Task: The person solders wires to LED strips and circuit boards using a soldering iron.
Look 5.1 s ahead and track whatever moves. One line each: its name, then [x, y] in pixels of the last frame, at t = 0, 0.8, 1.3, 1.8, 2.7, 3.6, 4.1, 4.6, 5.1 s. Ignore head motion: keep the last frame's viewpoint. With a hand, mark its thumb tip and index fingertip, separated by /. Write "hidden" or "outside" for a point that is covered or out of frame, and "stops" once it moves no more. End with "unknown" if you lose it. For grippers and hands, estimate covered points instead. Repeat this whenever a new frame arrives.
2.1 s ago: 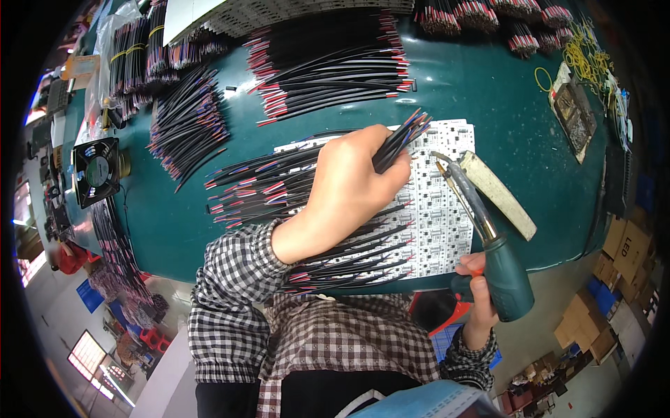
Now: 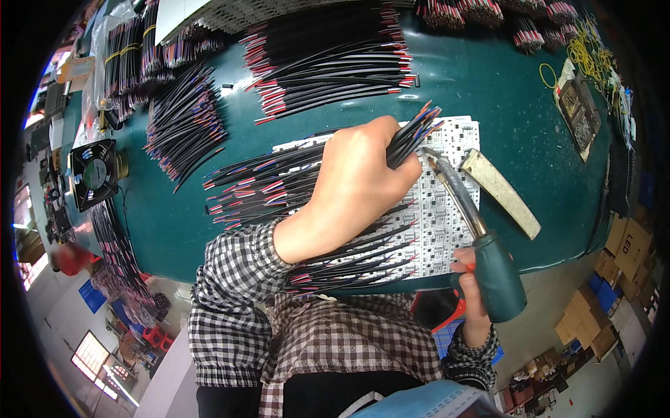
green soldering gun: [489, 249] [489, 244] [498, 252] [528, 251] [526, 264] [490, 264] [485, 258] [483, 256] [498, 260]
bunch of black wires: hidden [402, 145] [403, 144] [330, 161] [380, 194] [395, 168] [395, 170] [395, 170] [401, 179]
right hand: [451, 274]/[473, 244] [450, 274]/[472, 245] [462, 276]/[472, 259] [508, 278]/[513, 236] [506, 291]/[511, 248] [455, 286]/[468, 265] [450, 284]/[463, 264] [448, 284]/[465, 260] [464, 285]/[484, 255]

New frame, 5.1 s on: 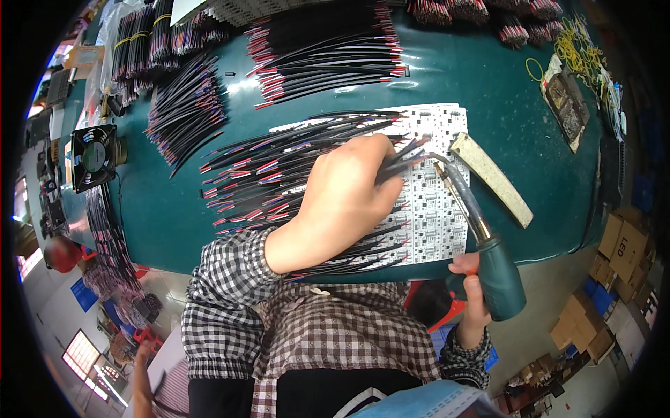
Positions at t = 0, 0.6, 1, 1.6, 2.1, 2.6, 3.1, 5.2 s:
green soldering gun: [492, 252] [481, 251] [479, 247] [473, 248] [492, 256] [501, 265] [489, 266] [480, 264]
bunch of black wires: [392, 167] [393, 160] [393, 160] [394, 160] [389, 150] [375, 172] [384, 168] [391, 172]
right hand: [458, 277]/[477, 248] [446, 279]/[457, 259] [444, 275]/[454, 258] [437, 277]/[456, 252] [452, 284]/[470, 251] [477, 289]/[477, 259] [468, 290]/[466, 265] [450, 288]/[464, 257]

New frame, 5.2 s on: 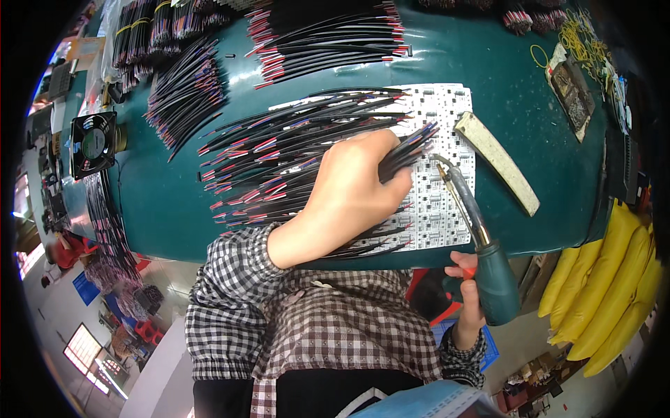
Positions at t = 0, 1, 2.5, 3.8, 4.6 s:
green soldering gun: [490, 256] [482, 253] [485, 252] [504, 273] [479, 275]
bunch of black wires: [396, 158] [396, 150] [351, 147] [380, 176] [398, 175]
left hand: [404, 170]/[391, 159] [402, 157]/[387, 152] [358, 146]/[364, 145] [395, 191]/[386, 183] [399, 186]/[387, 180]
right hand: [459, 281]/[472, 249] [447, 279]/[455, 264] [457, 270]/[480, 243] [480, 296]/[484, 259] [447, 299]/[455, 283]

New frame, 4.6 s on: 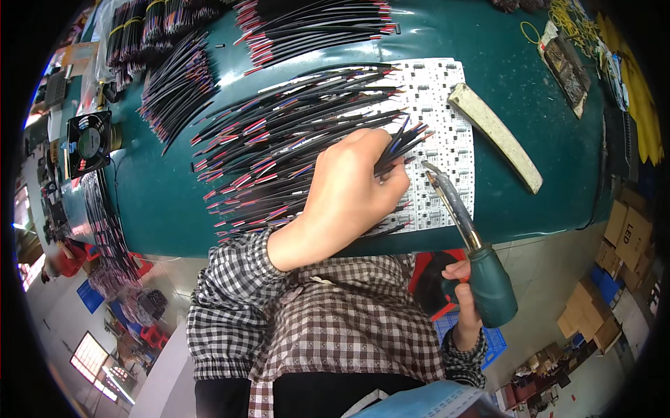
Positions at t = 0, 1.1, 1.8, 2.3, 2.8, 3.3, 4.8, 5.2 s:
green soldering gun: [483, 259] [474, 255] [488, 253] [483, 252] [479, 250] [474, 252] [496, 269] [481, 271]
bunch of black wires: [393, 154] hidden [390, 154] [393, 153] [393, 151] [394, 150] [391, 171] [395, 169]
right hand: [450, 285]/[458, 268] [439, 280]/[454, 258] [457, 282]/[469, 251] [449, 281]/[459, 255] [446, 276]/[455, 254] [437, 278]/[452, 258] [472, 294]/[469, 268] [452, 295]/[455, 280]

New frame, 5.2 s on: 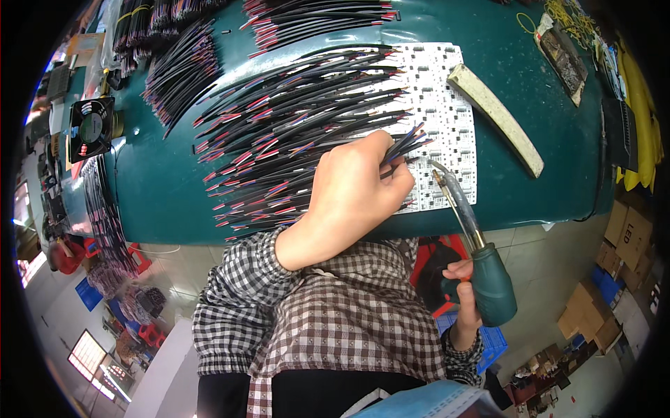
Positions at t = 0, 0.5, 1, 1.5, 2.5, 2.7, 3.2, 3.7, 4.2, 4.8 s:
green soldering gun: [486, 258] [480, 254] [478, 254] [485, 257] [484, 252] [481, 251] [479, 249] [478, 247] [487, 252] [485, 255]
right hand: [457, 283]/[459, 269] [445, 279]/[453, 265] [443, 280]/[451, 265] [448, 282]/[458, 262] [454, 277]/[459, 260] [447, 275]/[454, 261] [447, 274]/[453, 260] [444, 273]/[451, 259] [456, 276]/[465, 253] [455, 280]/[460, 264]

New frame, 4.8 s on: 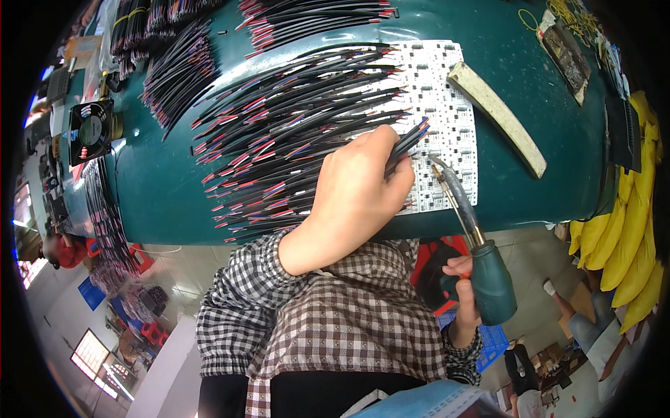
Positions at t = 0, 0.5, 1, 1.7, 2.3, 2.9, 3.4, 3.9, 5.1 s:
green soldering gun: [486, 255] [485, 248] [510, 227] [514, 229] [497, 243] [486, 256] [481, 254] stops
bunch of black wires: [401, 148] [406, 136] [404, 110] [388, 135] [373, 158] hidden hidden hidden hidden
left hand: [404, 162]/[387, 159] [407, 150]/[398, 142] [406, 147]/[396, 134] [357, 112]/[371, 95] [380, 162]/[383, 146] [369, 180]/[410, 160] [372, 181]/[411, 159] stops
right hand: [454, 281]/[460, 263] [457, 277]/[454, 266] [479, 252]/[475, 237] [492, 253]/[480, 247] [474, 270]/[478, 234] [463, 283]/[458, 264] [455, 282]/[455, 269] stops

